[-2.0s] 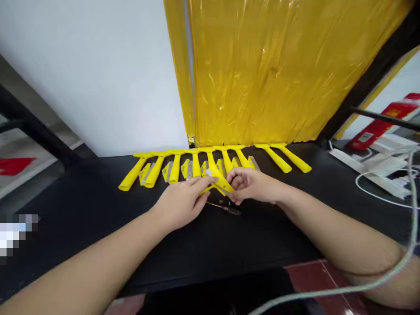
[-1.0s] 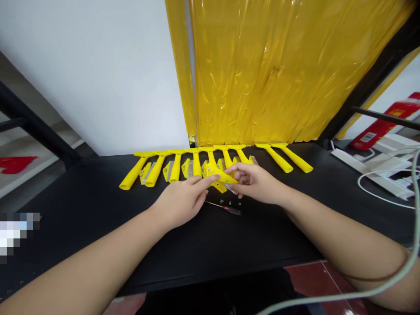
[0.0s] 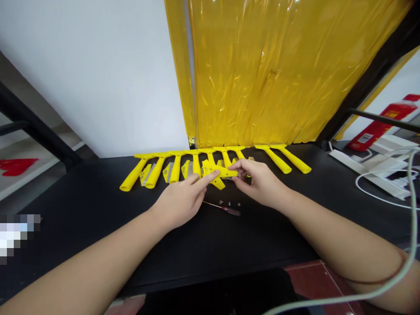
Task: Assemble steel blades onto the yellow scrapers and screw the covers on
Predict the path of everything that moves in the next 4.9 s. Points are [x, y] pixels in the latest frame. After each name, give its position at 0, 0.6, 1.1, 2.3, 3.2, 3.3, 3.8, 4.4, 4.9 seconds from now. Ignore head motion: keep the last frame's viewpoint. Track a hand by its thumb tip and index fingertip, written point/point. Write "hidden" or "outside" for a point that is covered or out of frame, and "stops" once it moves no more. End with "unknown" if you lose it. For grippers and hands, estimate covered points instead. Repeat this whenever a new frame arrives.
yellow scraper handle: [215, 182] [213, 182] [216, 186] [221, 194] stops
yellow scraper cover: [222, 171] [216, 170] [218, 168] [224, 170] [221, 176] [223, 173] [229, 163] [234, 169] [232, 175]
steel blade: hidden [218, 170] [223, 183] [228, 189] [228, 191] [227, 189] [225, 184] stops
left hand: [204, 189]/[217, 172] [205, 190]/[211, 176] [206, 192]/[219, 179] [211, 199]/[226, 187] [210, 198]/[223, 187] stops
right hand: [235, 179]/[230, 175] [223, 183]/[234, 181] [224, 185]/[232, 179] [226, 183]/[236, 180] [228, 172]/[233, 175] [232, 169]/[237, 171] [236, 177]/[238, 170] [230, 175]/[239, 177] [230, 182]/[231, 175]

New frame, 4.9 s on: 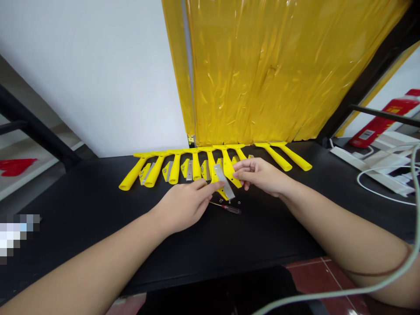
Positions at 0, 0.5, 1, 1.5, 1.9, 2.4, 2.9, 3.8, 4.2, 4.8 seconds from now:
yellow scraper handle: [219, 192] [213, 191] [214, 192] [213, 192] [216, 192] [213, 186] [213, 187] [213, 189] [215, 193] [212, 183]
yellow scraper cover: [231, 172] [226, 180] [223, 185] [223, 184] [223, 184] [223, 182] [225, 185] [222, 186] [226, 193] [220, 180]
steel blade: [224, 182] [228, 194] [230, 188] [230, 186] [229, 181] [230, 181] [231, 182] [228, 185] [234, 197] [225, 178]
left hand: [210, 196]/[222, 184] [209, 196]/[218, 179] [211, 197]/[221, 183] [211, 197]/[217, 187] [211, 197]/[223, 185] [211, 196]/[223, 186] [211, 198]/[227, 188] [209, 198]/[222, 190] [211, 203]/[225, 196] [206, 193]/[219, 185]
right hand: [229, 180]/[231, 173] [225, 185]/[230, 176] [227, 180]/[228, 178] [223, 184]/[227, 173] [223, 184]/[228, 177] [225, 181]/[228, 177] [222, 184]/[229, 184] [234, 182]/[237, 182] [224, 186]/[230, 181] [224, 177]/[228, 179]

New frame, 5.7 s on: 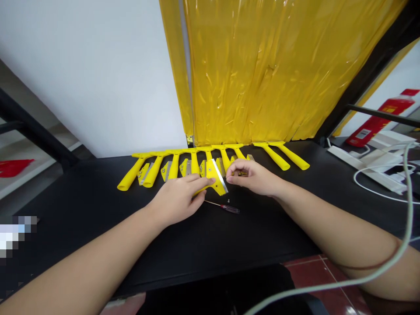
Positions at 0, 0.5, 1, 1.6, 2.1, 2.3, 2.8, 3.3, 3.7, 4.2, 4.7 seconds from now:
yellow scraper handle: [209, 186] [210, 188] [211, 185] [208, 186] [183, 200] [182, 198] [185, 204] [184, 202] [183, 199] stops
yellow scraper cover: [215, 178] [218, 177] [220, 180] [220, 182] [206, 166] [205, 164] [211, 168] [209, 167] [204, 164] [200, 162] [201, 162]
steel blade: [220, 175] [222, 173] [226, 179] [226, 180] [211, 159] [207, 157] [214, 161] [213, 162] [208, 159] [202, 156] [203, 156]
small dark-handled screwdriver: [223, 207] [223, 207] [223, 207] [223, 207] [223, 207] [223, 207] [223, 207] [223, 207] [217, 205] [227, 178] [228, 178]
left hand: [203, 192]/[213, 184] [207, 194]/[217, 186] [207, 196]/[219, 187] [204, 196]/[220, 191] [204, 176]/[200, 169] [200, 172]/[196, 164] [206, 178]/[202, 171] [204, 176]/[200, 170] [200, 173]/[195, 165] [197, 169]/[191, 162] [197, 171]/[193, 164]
right hand: [226, 181]/[227, 181] [218, 191]/[229, 177] [219, 186]/[224, 182] [221, 177]/[224, 181] [221, 192]/[216, 195] [221, 190]/[220, 193] [217, 178]/[220, 180] [218, 182]/[227, 180] [222, 212]/[224, 206] [228, 182]/[235, 185] [229, 182]/[236, 184]

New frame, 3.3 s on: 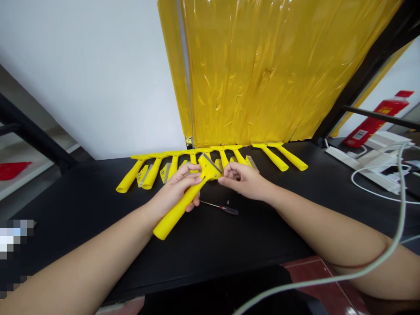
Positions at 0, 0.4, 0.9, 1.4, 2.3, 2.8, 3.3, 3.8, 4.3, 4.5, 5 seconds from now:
yellow scraper cover: [209, 169] [204, 166] [200, 164] [200, 164] [201, 164] [199, 163] stops
steel blade: [213, 164] [207, 160] [202, 157] [202, 157] [203, 158] [202, 156] stops
small dark-handled screwdriver: [222, 207] [216, 206] [227, 179] [227, 179] [230, 174] [229, 169] stops
left hand: [203, 177]/[199, 171] [200, 174]/[195, 166] [196, 171]/[190, 164] [197, 172]/[192, 166] [200, 174]/[193, 168] [198, 173]/[191, 167] stops
right hand: [217, 184]/[226, 181] [221, 213]/[224, 207] [228, 183]/[234, 186] [228, 183]/[235, 185] [231, 175]/[235, 182] [230, 174]/[233, 174] [230, 171]/[232, 176] [230, 168]/[237, 172] [232, 171]/[235, 172] [232, 169]/[234, 167] [230, 168]/[237, 172]

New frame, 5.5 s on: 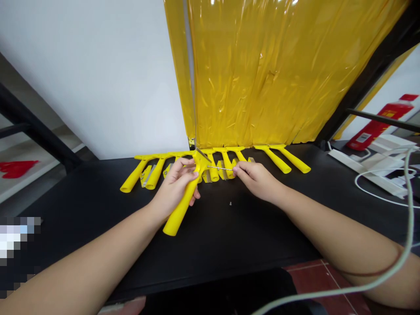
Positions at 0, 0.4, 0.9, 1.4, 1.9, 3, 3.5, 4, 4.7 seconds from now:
small dark-handled screwdriver: [232, 169] [233, 168] [234, 171] [233, 170] [232, 168] [231, 172] [232, 172] [233, 172] [233, 187]
right hand: [234, 169]/[237, 179] [236, 171]/[238, 171] [236, 163]/[242, 179] [234, 166]/[239, 178] [233, 171]/[236, 174] [229, 176]/[234, 176] [231, 166]/[237, 182] [228, 174]/[232, 177] [234, 196]/[233, 198]

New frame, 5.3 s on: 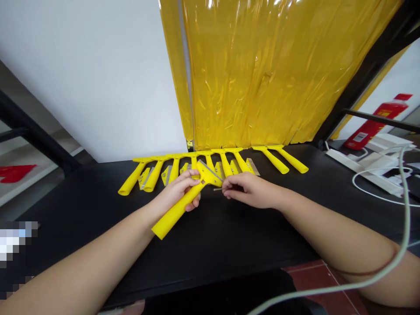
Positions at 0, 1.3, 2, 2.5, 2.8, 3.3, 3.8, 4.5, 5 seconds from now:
yellow scraper handle: [182, 205] [192, 226] [185, 209] stops
yellow scraper cover: [208, 176] [222, 193] [207, 172] [204, 171] [203, 171] stops
steel blade: [212, 171] hidden [210, 167] [207, 165] [207, 165] hidden hidden hidden hidden
small dark-handled screwdriver: [231, 188] [233, 180] [229, 174] [227, 177] [228, 177] [229, 173] [229, 169] stops
left hand: [200, 181]/[199, 175] [216, 199]/[217, 190] [204, 179]/[199, 174] [205, 179]/[198, 173] [206, 180]/[198, 173] [203, 181]/[199, 172] [202, 181]/[198, 172] [204, 182]/[199, 174] [205, 180]/[198, 174]
right hand: [226, 195]/[226, 198] [221, 190]/[226, 187] [230, 179]/[222, 177] [229, 183]/[225, 177] [228, 185]/[231, 178] [227, 175]/[232, 176] [229, 166]/[235, 175] [233, 168]/[236, 165] [235, 162]/[239, 174]

